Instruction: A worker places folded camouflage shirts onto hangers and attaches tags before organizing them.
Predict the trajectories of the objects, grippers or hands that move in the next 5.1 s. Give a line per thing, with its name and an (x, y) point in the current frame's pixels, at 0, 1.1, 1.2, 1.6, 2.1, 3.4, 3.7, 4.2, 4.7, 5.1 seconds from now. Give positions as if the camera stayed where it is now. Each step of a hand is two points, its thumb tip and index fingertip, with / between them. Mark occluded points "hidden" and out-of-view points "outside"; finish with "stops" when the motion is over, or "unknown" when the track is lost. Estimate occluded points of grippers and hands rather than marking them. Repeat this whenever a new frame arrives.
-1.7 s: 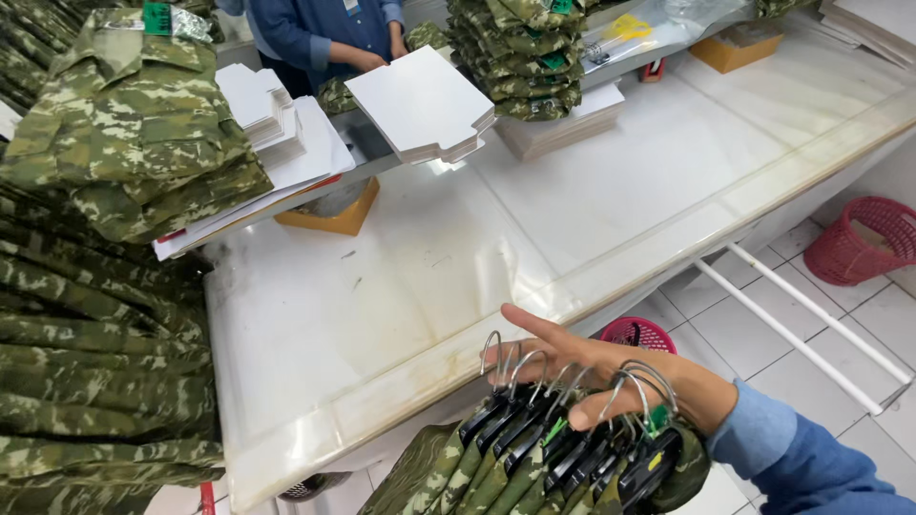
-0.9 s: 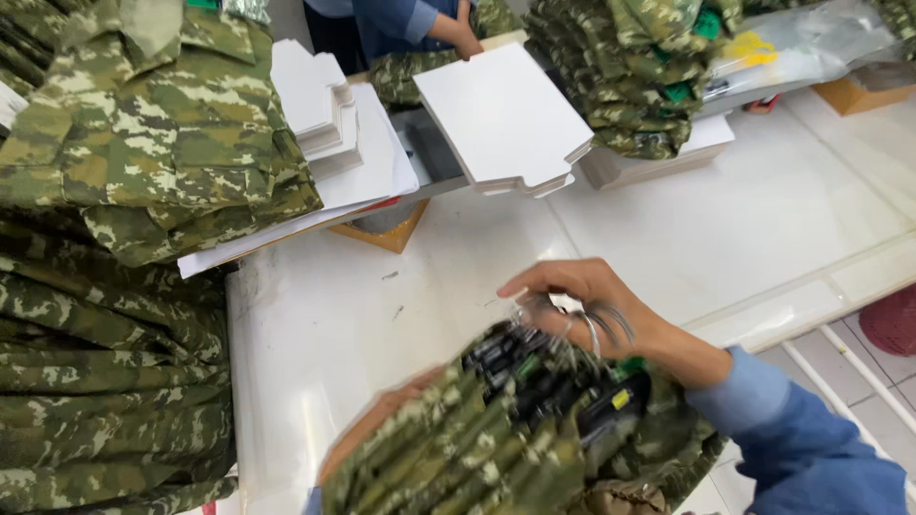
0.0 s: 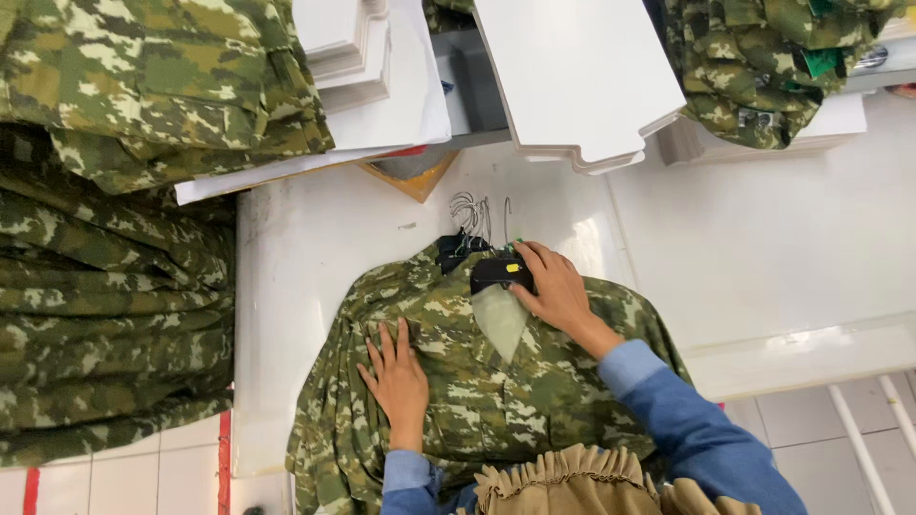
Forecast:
bunch of camouflage shirts on hangers: (484, 379) (486, 395) (492, 394) (493, 393) (477, 393) (490, 375) (497, 375) (505, 368) (496, 357) (520, 373)
black hanger with yellow sticker: (501, 272) (515, 395) (511, 403) (529, 405) hidden (546, 381) (556, 370) (562, 355) (561, 355) (586, 366)
left hand: (412, 359)/(402, 325) (477, 392)/(464, 364) (473, 390)/(456, 364) (491, 392)/(479, 362) (483, 370)/(472, 338) (390, 402)/(400, 424) (405, 382)/(402, 416) (408, 367)/(406, 385) (397, 371)/(380, 373) (563, 371)/(545, 334)
right hand: (508, 288)/(514, 247) (556, 375)/(542, 387) (531, 392)/(532, 400) (525, 412)/(543, 411) (466, 398)/(467, 401) (541, 393)/(541, 395) (555, 384)/(569, 377) (557, 365)/(550, 341) (584, 349)/(564, 339) (578, 364)/(557, 362)

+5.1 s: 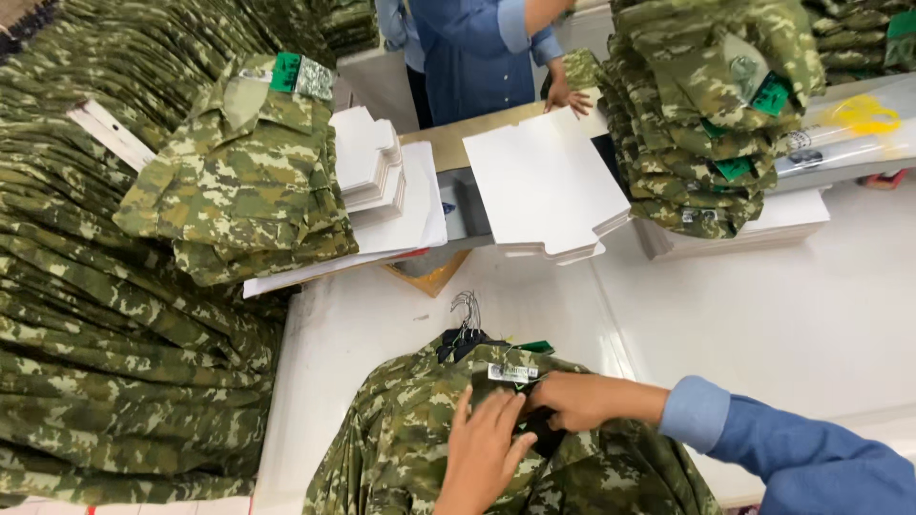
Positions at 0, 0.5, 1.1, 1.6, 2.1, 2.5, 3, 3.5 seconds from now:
bunch of camouflage shirts on hangers: (498, 441) (486, 434) (475, 444) (489, 443) (481, 447) (463, 456) (462, 465) (455, 458)
black hanger with yellow sticker: (541, 423) (506, 393) (529, 434) (665, 359) (716, 332) (703, 338) stops
dark gray plastic hanger: (479, 353) (479, 353) (479, 353) (479, 353) (479, 353) (479, 353) (491, 368) (477, 406)
left hand: (536, 438)/(522, 405) (492, 426)/(483, 430) (500, 404)/(481, 361) (398, 392)/(401, 409) (472, 514)/(503, 511) (471, 487)/(470, 511) (474, 429)/(466, 403) (466, 431)/(458, 404)
right hand: (551, 433)/(534, 433) (578, 375)/(584, 380) (562, 436)/(584, 417) (824, 410)/(839, 451) (726, 373)/(746, 351) outside/(451, 513) (504, 461)/(495, 453) (501, 408)/(507, 396)

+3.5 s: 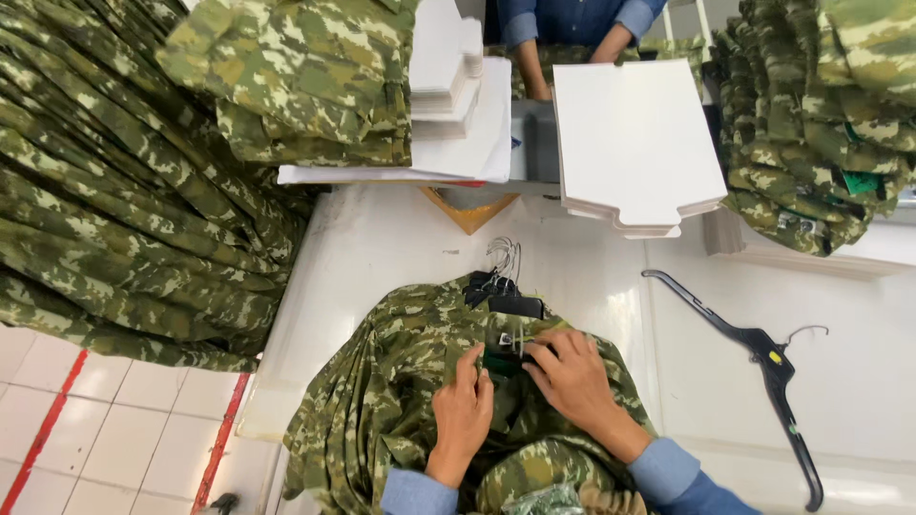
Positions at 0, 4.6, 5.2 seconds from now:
dark gray plastic hanger: (512, 358) (614, 354) (709, 335)
left hand: (484, 375)/(482, 347) (458, 323)/(458, 331) (546, 432)/(549, 452)
right hand: (528, 363)/(538, 353) (695, 412)/(726, 444) (644, 357)/(651, 333)

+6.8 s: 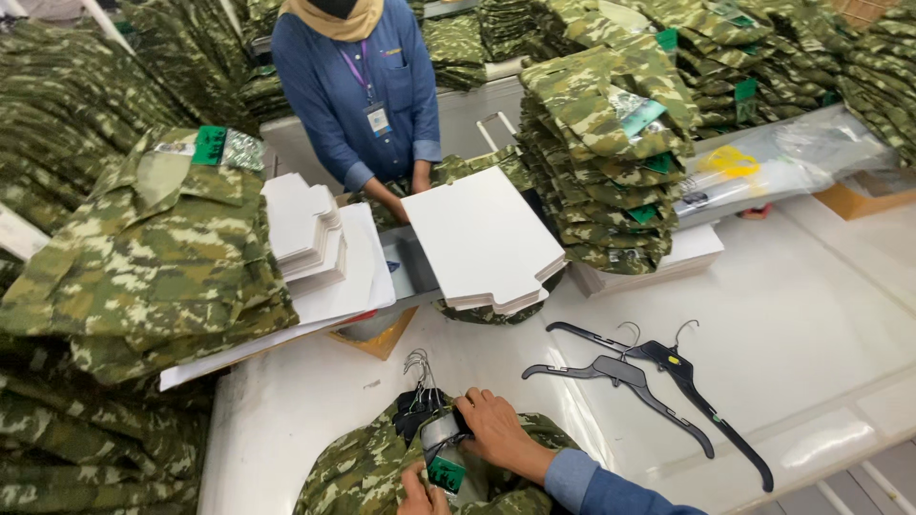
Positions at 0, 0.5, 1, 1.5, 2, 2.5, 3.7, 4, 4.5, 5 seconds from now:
bunch of camouflage shirts on hangers: (437, 465) (410, 491) (399, 506) (383, 507) (394, 505) (392, 502) outside outside outside outside
black plastic hanger: (458, 425) (453, 484) (452, 497) (434, 492) hidden hidden hidden hidden hidden hidden
right hand: (461, 453)/(458, 413) (479, 477)/(491, 473) (482, 492)/(483, 497) (450, 504)/(450, 509) outside outside outside outside/(450, 504) (425, 502)/(441, 510) (451, 508)/outside

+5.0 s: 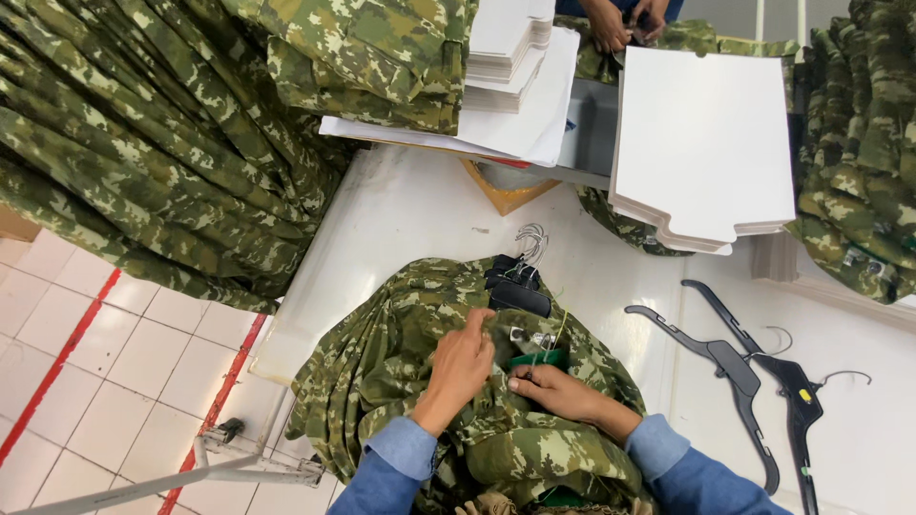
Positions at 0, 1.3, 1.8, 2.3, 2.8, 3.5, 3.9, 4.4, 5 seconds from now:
bunch of camouflage shirts on hangers: (465, 383) (465, 390) (469, 383) (482, 391) (496, 389) (490, 389) (484, 389) (488, 381) (482, 370)
black plastic hanger: hidden hidden hidden (507, 390) (512, 394) hidden hidden (564, 410) (552, 396)
left hand: (487, 349)/(491, 327) (529, 340)/(537, 324) (499, 355)/(507, 338) (460, 395)/(465, 373) (488, 382)/(494, 366) (508, 340)/(520, 325) (508, 335)/(519, 317) stops
right hand: (513, 388)/(520, 407) (554, 387)/(539, 384) (508, 403)/(500, 386) (505, 410)/(500, 402) (529, 427)/(510, 419) (553, 441)/(559, 439) (534, 421)/(546, 427) (568, 433)/(554, 422) (559, 414)/(557, 408)

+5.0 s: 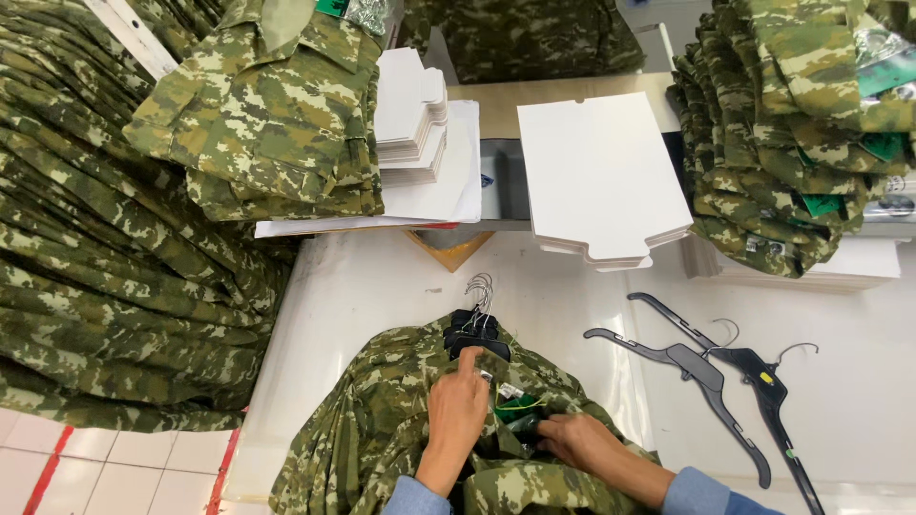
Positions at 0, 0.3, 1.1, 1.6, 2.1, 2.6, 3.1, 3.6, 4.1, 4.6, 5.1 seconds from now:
bunch of camouflage shirts on hangers: (458, 426) (465, 443) (467, 440) (488, 443) (472, 445) (487, 445) (468, 445) (453, 446) (445, 443) (436, 454) (438, 453)
black plastic hanger: (532, 435) (548, 435) (554, 455) (533, 437) (528, 435) (725, 369) (718, 378) stops
black plastic hanger: (478, 348) (478, 348) (478, 348) (478, 348) (478, 348) (478, 348) (478, 348) (494, 375) (473, 397) (478, 422) (477, 385)
left hand: (478, 384)/(482, 360) (478, 385)/(482, 360) (470, 392)/(475, 367) (467, 390)/(474, 370) (456, 399)/(450, 401) (496, 386)/(490, 374) (510, 474)/(516, 487) (452, 411)/(446, 394) stops
right hand: (543, 451)/(541, 445) (566, 453)/(550, 451) (568, 468)/(557, 464) (542, 448)/(542, 441) (578, 468)/(591, 473) (777, 472)/(785, 479) (480, 445)/(473, 426) (479, 435)/(472, 428) (499, 410)/(507, 403) (500, 429)/(497, 418) (490, 390)/(489, 401)

